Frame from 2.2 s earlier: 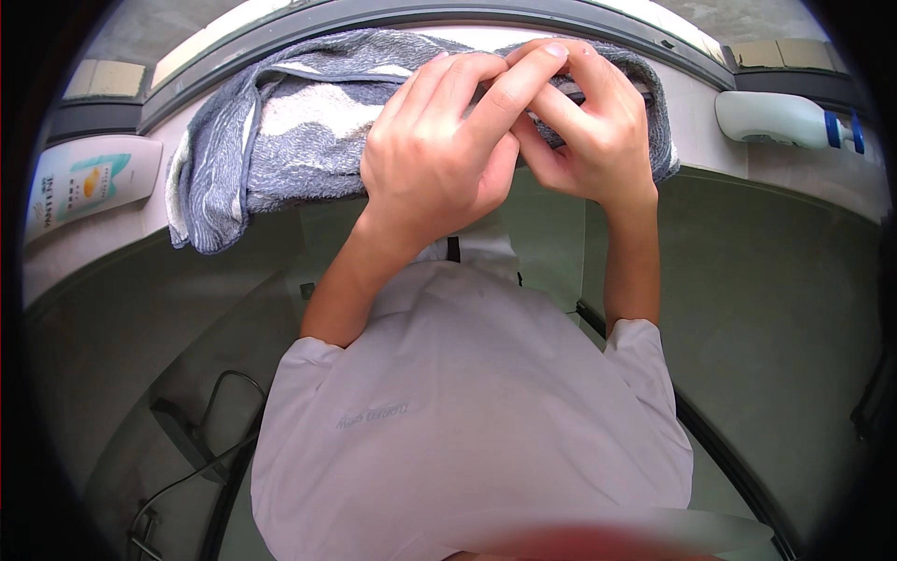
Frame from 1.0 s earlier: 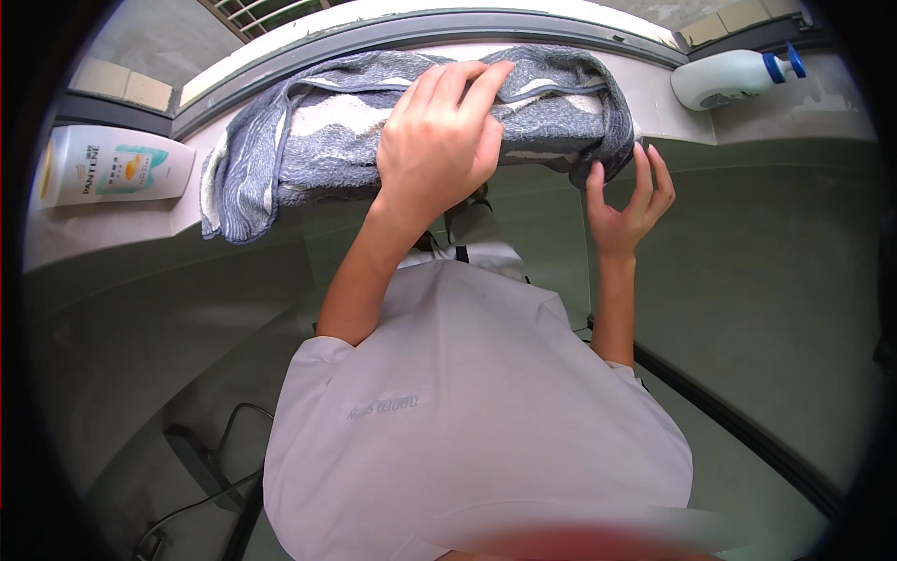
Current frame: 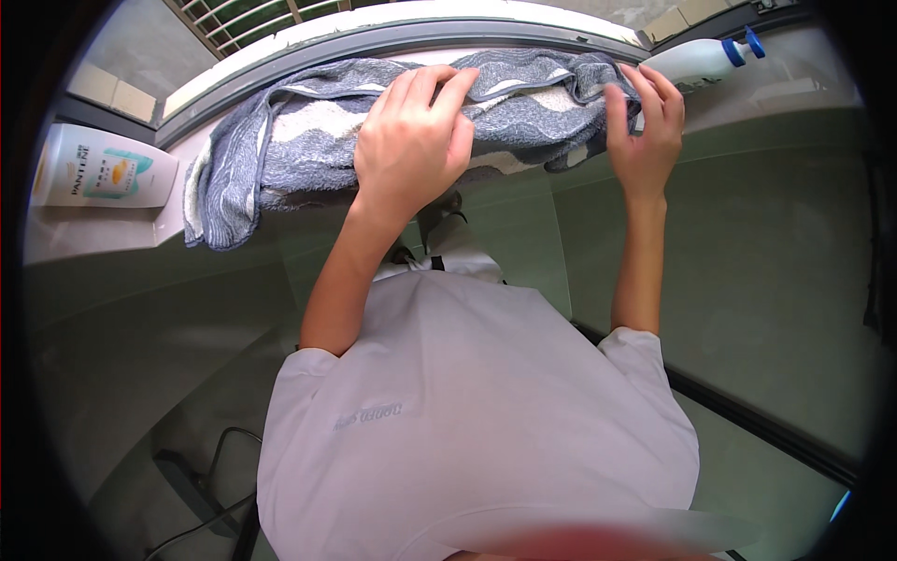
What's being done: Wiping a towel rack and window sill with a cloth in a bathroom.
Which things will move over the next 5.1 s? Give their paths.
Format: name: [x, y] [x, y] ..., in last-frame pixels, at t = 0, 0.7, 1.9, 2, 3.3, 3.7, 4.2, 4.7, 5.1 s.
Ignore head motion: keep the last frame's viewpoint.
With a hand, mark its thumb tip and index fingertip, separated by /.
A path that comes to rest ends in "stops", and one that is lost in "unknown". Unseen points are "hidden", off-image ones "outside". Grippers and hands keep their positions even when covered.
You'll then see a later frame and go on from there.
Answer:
blue-gray and white striped towel: [418, 123] [430, 124] [360, 139] [370, 137] [391, 128] [362, 140] [385, 130] [378, 134] [393, 124]
left hand: [451, 110]/[474, 73] [444, 114]/[471, 78] [294, 160]/[271, 120] [294, 160]/[271, 120] [281, 147]/[249, 128] [264, 146]/[195, 161] [253, 133]/[201, 138] [228, 145]/[166, 167] [270, 135]/[206, 130]
right hand: [602, 89]/[619, 69] [529, 122]/[561, 74] [420, 172]/[427, 111] [435, 161]/[444, 103] [524, 112]/[528, 79] unknown

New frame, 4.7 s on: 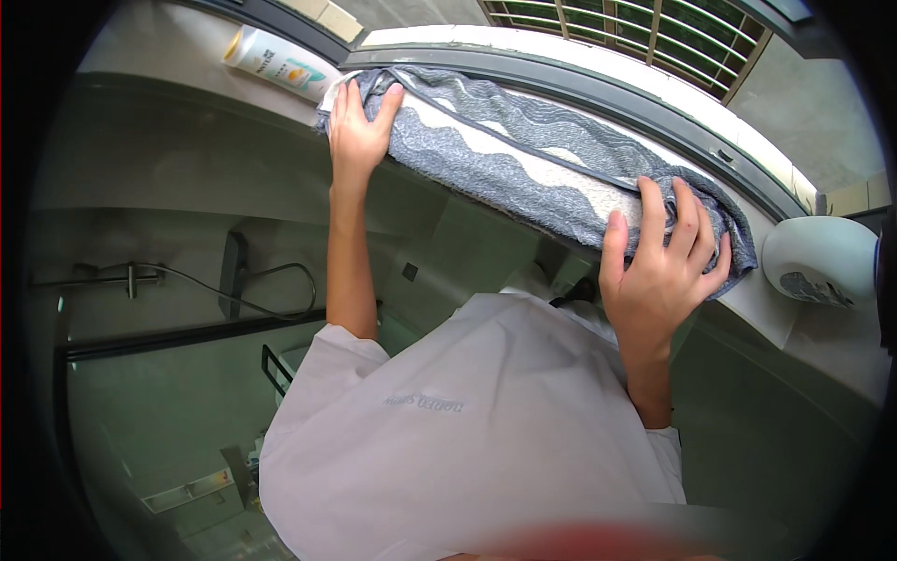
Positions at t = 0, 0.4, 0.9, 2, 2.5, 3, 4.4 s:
blue-gray and white striped towel: [512, 157] [530, 157] [593, 179] [519, 161] [429, 132] [492, 151] [634, 197]
left hand: [394, 95]/[348, 81] [427, 106]/[386, 73] [564, 187]/[555, 108] [398, 102]/[372, 78] [398, 98]/[375, 73] [386, 98]/[371, 73] [600, 219]/[597, 146]
right hand: [620, 218]/[644, 185] [617, 216]/[640, 185] [626, 226]/[646, 188] [617, 211]/[638, 177] [453, 165]/[458, 127] [546, 175]/[563, 146] [648, 228]/[678, 177]

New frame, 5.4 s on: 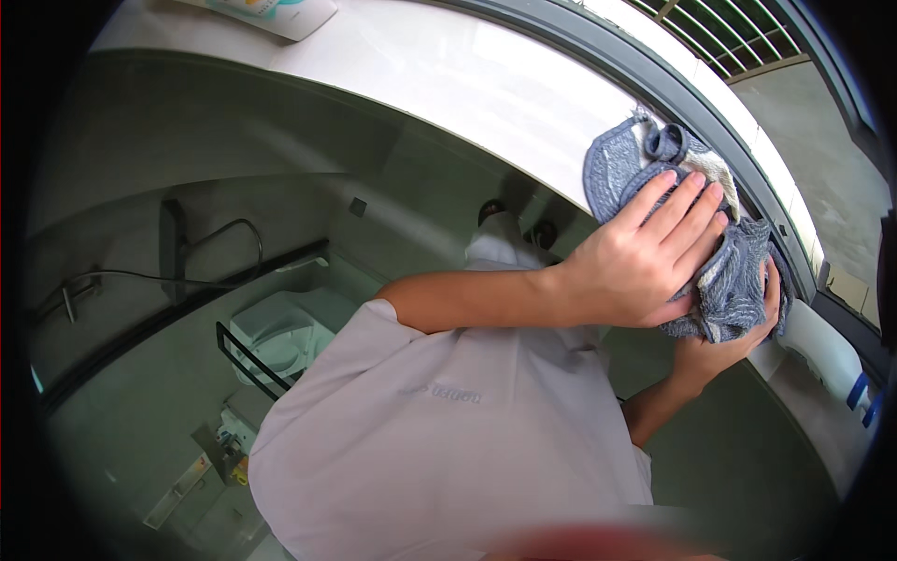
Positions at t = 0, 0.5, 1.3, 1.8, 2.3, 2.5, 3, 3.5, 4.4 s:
blue-gray and white striped towel: [708, 238] [722, 249] [713, 233] [605, 235] [563, 225] [558, 210] [578, 212] [564, 200] [600, 215]
left hand: [689, 291]/[712, 219] [696, 299]/[723, 232] [686, 262]/[707, 183] [537, 200]/[574, 157] [489, 176]/[491, 131] [457, 148]/[442, 111] [522, 156]/[568, 92] [477, 124]/[454, 54] [539, 185]/[581, 112]
right hand: [707, 277]/[760, 252] [718, 283]/[763, 265] [745, 279]/[777, 258] [732, 260]/[747, 225] [724, 258]/[740, 224] [721, 258]/[738, 224] [721, 258]/[738, 225] [718, 257]/[737, 224] [724, 279]/[742, 252]

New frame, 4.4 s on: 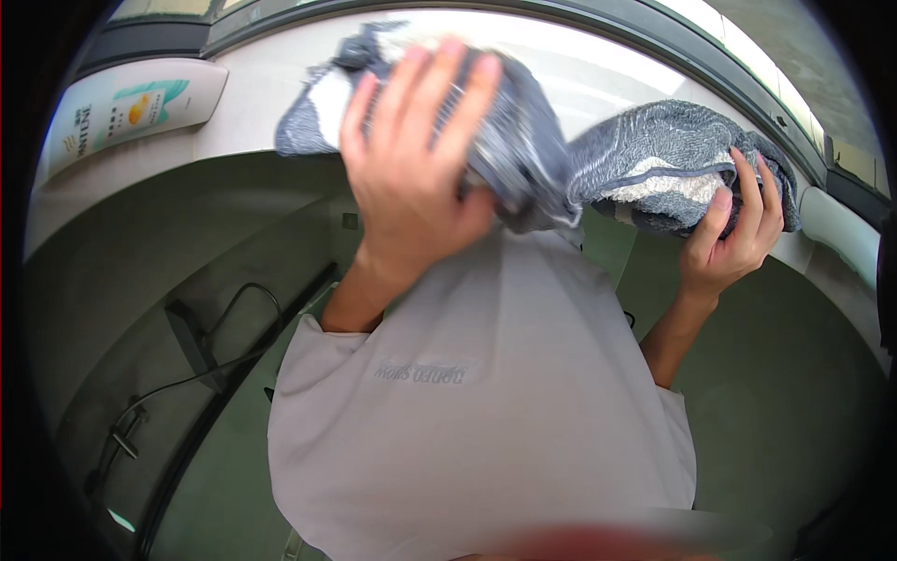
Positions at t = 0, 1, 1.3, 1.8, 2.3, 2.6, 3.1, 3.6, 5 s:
blue-gray and white striped towel: [554, 171] [673, 200] [653, 198] [526, 195] [667, 211] [665, 214] [661, 225] [653, 217] [667, 231]
left hand: [474, 166]/[482, 69] [624, 217]/[672, 163] [586, 210]/[643, 153] [438, 141]/[385, 56] [607, 217]/[667, 179] [605, 212]/[665, 186] [619, 221]/[657, 200] [615, 215]/[658, 191] [605, 245]/[661, 205]

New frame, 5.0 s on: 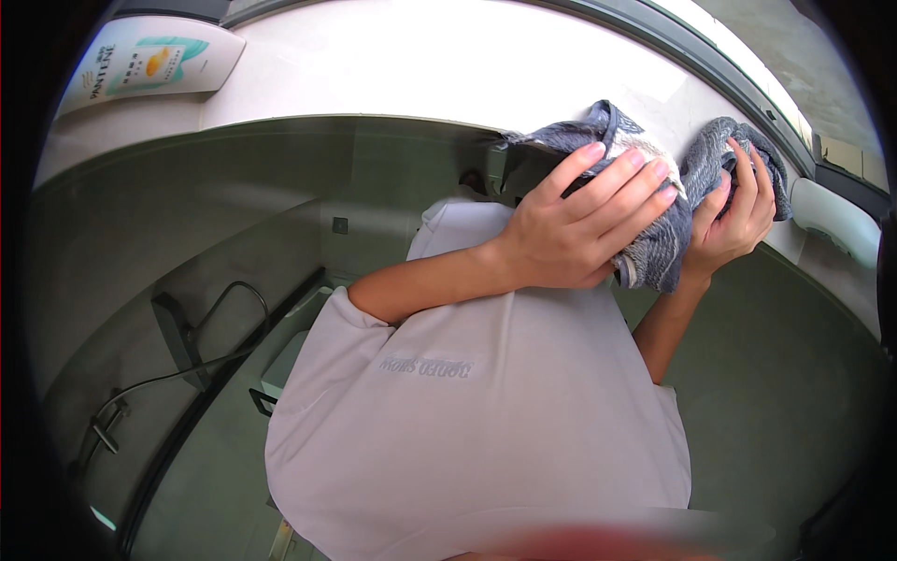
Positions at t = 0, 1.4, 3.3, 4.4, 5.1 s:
blue-gray and white striped towel: [666, 217] [660, 214] [507, 120] [550, 93] [556, 91]
left hand: [607, 231]/[660, 191] [612, 230]/[648, 191] [368, 123]/[284, 74] [387, 104]/[363, 50] [464, 78]/[409, 20]
right hand: [723, 172]/[729, 142] [721, 176]/[727, 143] [630, 136]/[640, 85] [714, 167]/[739, 133] [718, 162]/[738, 130]

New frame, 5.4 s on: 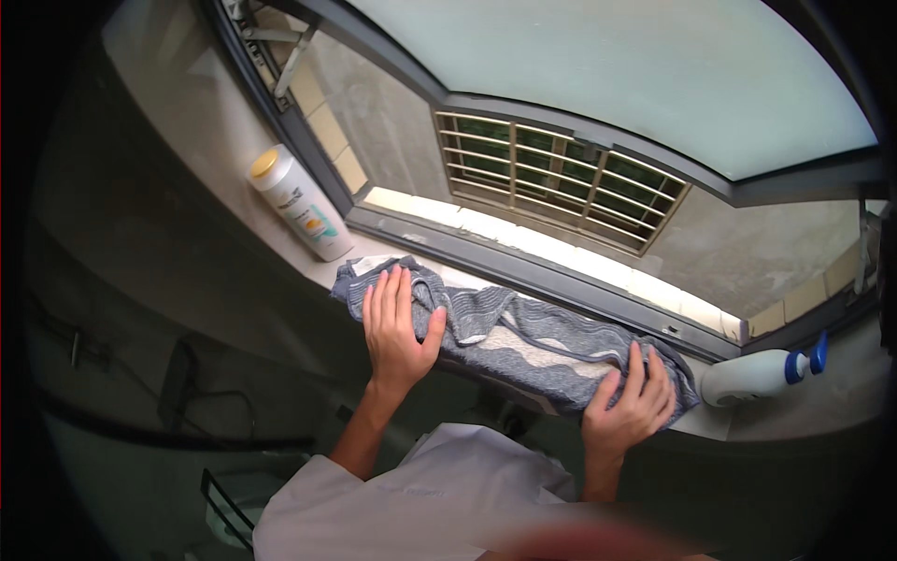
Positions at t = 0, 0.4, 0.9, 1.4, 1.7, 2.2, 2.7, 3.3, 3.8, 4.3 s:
blue-gray and white striped towel: [512, 337] [550, 336] [540, 356] [531, 353] [557, 357] [512, 356] [461, 332] [479, 334] [536, 358] [494, 345]
left hand: [438, 314]/[406, 273] [531, 361]/[527, 307] [457, 327]/[441, 284] [438, 316]/[436, 277] [432, 328]/[427, 291] [427, 351]/[429, 321] [441, 350]/[440, 337] [441, 336]/[434, 317] [420, 338]/[426, 312] [417, 334]/[418, 308]
right hand: [617, 374]/[640, 347] [571, 365]/[588, 331] [620, 379]/[645, 349] [588, 370]/[611, 338] [634, 385]/[655, 355] [576, 376]/[590, 335] [479, 354]/[482, 309] [511, 345]/[519, 306] [641, 380]/[656, 349] [525, 377]/[527, 337]

